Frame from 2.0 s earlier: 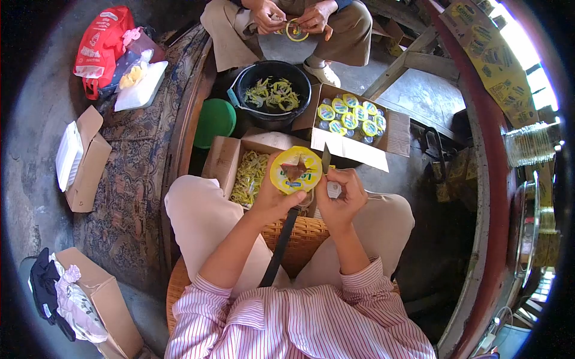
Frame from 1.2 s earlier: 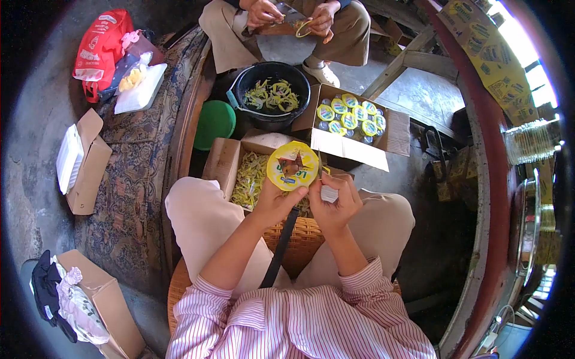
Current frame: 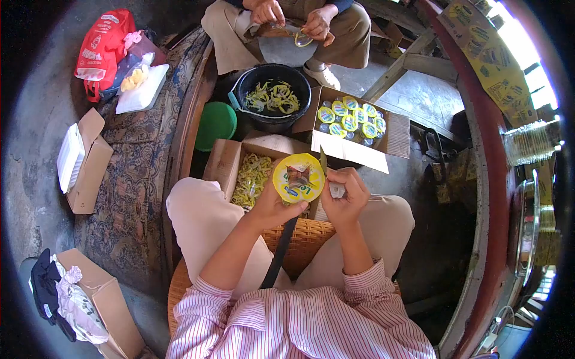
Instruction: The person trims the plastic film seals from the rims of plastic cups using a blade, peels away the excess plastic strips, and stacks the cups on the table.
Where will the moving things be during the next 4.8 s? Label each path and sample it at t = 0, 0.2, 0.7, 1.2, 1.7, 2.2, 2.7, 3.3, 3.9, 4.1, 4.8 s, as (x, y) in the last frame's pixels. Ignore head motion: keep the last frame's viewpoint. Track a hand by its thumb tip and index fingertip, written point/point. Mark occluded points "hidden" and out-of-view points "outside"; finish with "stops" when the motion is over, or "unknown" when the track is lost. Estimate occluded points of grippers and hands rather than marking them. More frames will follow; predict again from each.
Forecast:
plastic cup with yellow film lid: (298, 178) (299, 175) (289, 167) (291, 167) (294, 168) (292, 169) (295, 172) stops
left hand: (306, 204)/(298, 163) (305, 202)/(295, 163) (306, 187)/(294, 158) (308, 184)/(298, 157) (304, 189)/(298, 162) (305, 189)/(295, 158) (307, 193)/(299, 161) (307, 194)/(298, 160) (307, 191)/(299, 163) (310, 187)/(306, 165) (311, 191)/(300, 163)

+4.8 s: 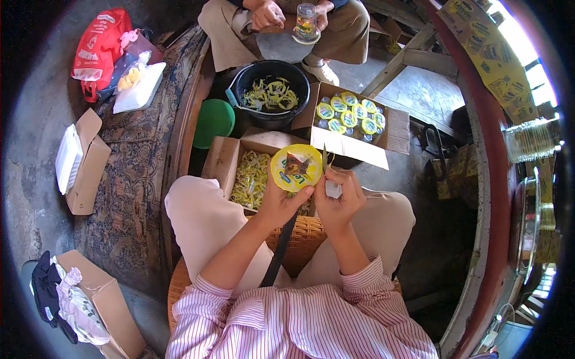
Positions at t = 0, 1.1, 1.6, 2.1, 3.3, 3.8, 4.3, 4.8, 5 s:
left hand: (310, 188)/(299, 160) (311, 190)/(295, 158) (308, 189)/(294, 155) (305, 186)/(286, 151) (302, 203)/(296, 163) (309, 188)/(293, 153) (306, 182)/(292, 151) (307, 193)/(302, 163) (306, 198)/(300, 162)

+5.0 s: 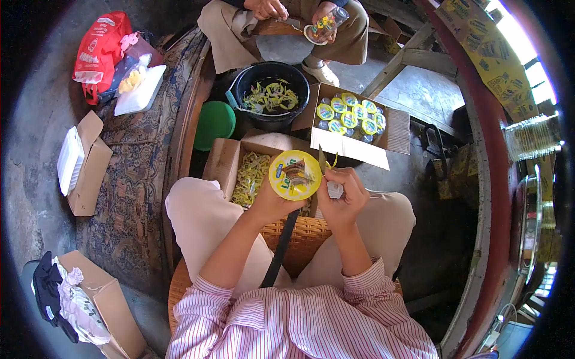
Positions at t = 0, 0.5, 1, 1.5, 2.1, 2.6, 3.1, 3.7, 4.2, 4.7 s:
left hand: (305, 198)/(299, 163) (303, 200)/(296, 160) (306, 205)/(300, 165) (306, 188)/(289, 153) (306, 186)/(305, 162) (309, 197)/(307, 169) (306, 191)/(306, 166) (309, 194)/(306, 167) (307, 195)/(305, 166) (309, 199)/(301, 164)

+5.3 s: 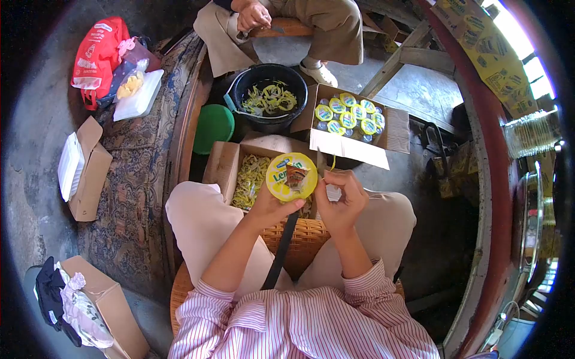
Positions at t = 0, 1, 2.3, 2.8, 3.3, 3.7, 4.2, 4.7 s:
left hand: (303, 201)/(296, 167) (300, 198)/(294, 166) (304, 188)/(298, 165) (307, 188)/(306, 171) (310, 193)/(304, 170) (306, 191)/(303, 170) (307, 198)/(302, 172) (302, 209)/(296, 168)

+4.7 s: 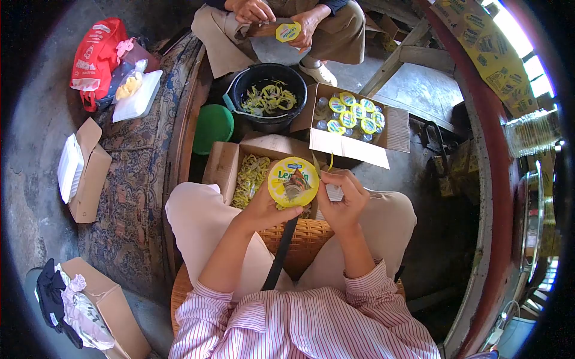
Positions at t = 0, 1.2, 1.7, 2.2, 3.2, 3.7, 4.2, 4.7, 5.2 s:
plastic cup with yellow film lid: (293, 182) (291, 175) (292, 180) (288, 179) (290, 189) (288, 189) (287, 193) (290, 195) (262, 175)
knife with broad pointed blade: (318, 169) (319, 171) (317, 173) (317, 173) (313, 173) (314, 175) (310, 177) (314, 174) (299, 177)
left hand: (302, 209)/(296, 168) (305, 196)/(291, 158) (307, 201)/(294, 163) (303, 201)/(288, 159) (296, 216)/(290, 165) (301, 215)/(293, 168) (296, 218)/(294, 172) (298, 223)/(299, 176) (282, 200)/(268, 154)
right hand: (320, 181)/(324, 175) (319, 181)/(326, 177) (317, 182)/(323, 179) (317, 184)/(323, 181) (317, 184)/(322, 181) (317, 185)/(321, 184) (315, 188)/(318, 186) (317, 183)/(321, 181) (300, 189)/(309, 161)

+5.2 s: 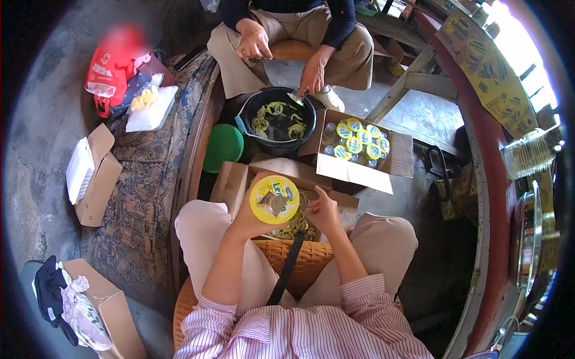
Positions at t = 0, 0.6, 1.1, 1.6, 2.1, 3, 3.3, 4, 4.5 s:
plastic cup with yellow film lid: (274, 199) (253, 178) (258, 183) (261, 185) (264, 185) (265, 186) (271, 182) (287, 187) (278, 188)
knife with broad pointed blade: (306, 201) (318, 187) hidden hidden hidden hidden hidden hidden hidden
thin knife with dark handle: hidden hidden hidden hidden hidden hidden (549, 173) (311, 186) (302, 191)
left hand: (292, 223)/(280, 179) (274, 189)/(249, 163) (278, 194)/(256, 166) (279, 194)/(262, 171) (281, 196)/(263, 173) (284, 200)/(263, 172) (287, 198)/(264, 166) (295, 204)/(282, 174) (292, 202)/(265, 171)
right hand: (306, 213)/(316, 186) (317, 201)/(330, 177) unknown

